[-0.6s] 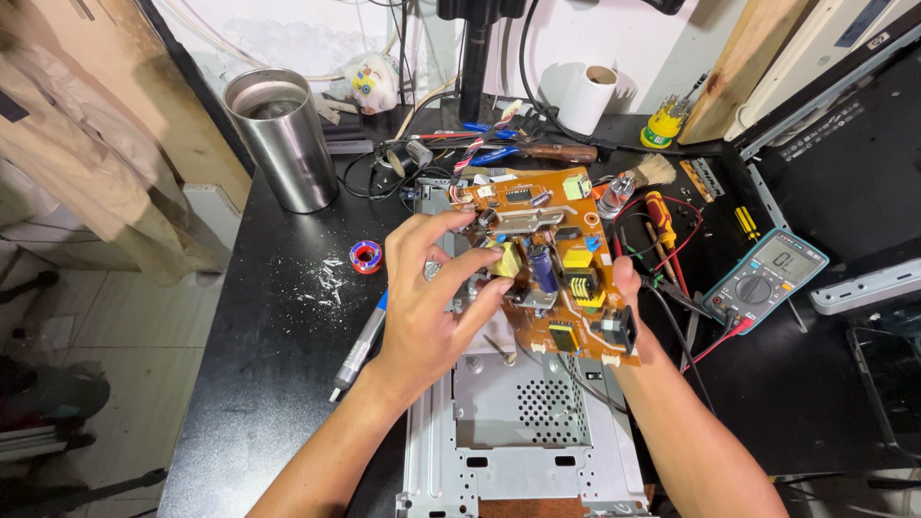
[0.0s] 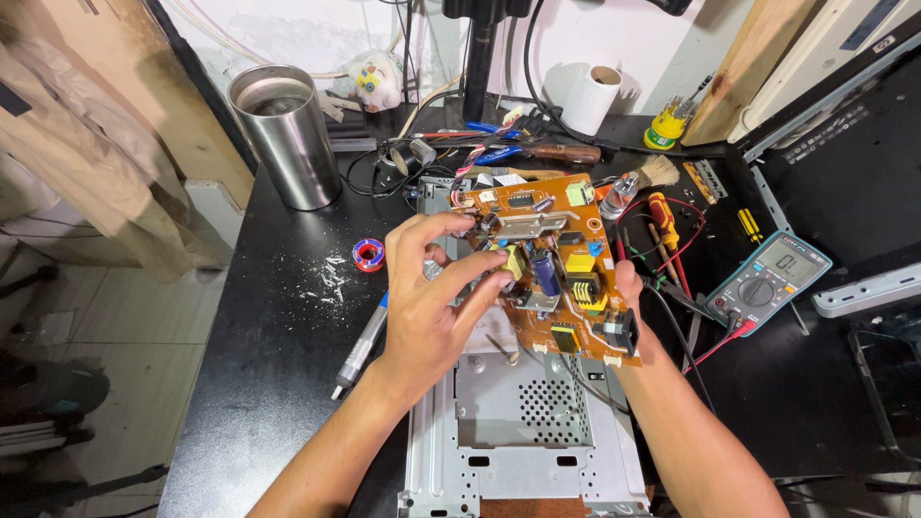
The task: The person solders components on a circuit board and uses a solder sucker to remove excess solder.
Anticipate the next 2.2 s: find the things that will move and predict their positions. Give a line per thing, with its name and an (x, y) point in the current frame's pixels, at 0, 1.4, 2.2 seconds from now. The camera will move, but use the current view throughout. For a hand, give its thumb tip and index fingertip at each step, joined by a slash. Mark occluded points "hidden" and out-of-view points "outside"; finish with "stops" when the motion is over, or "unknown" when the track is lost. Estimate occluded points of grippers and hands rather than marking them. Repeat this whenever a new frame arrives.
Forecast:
right hand: (631, 262)/(554, 226) (621, 293)/(557, 253) (626, 266)/(569, 228)

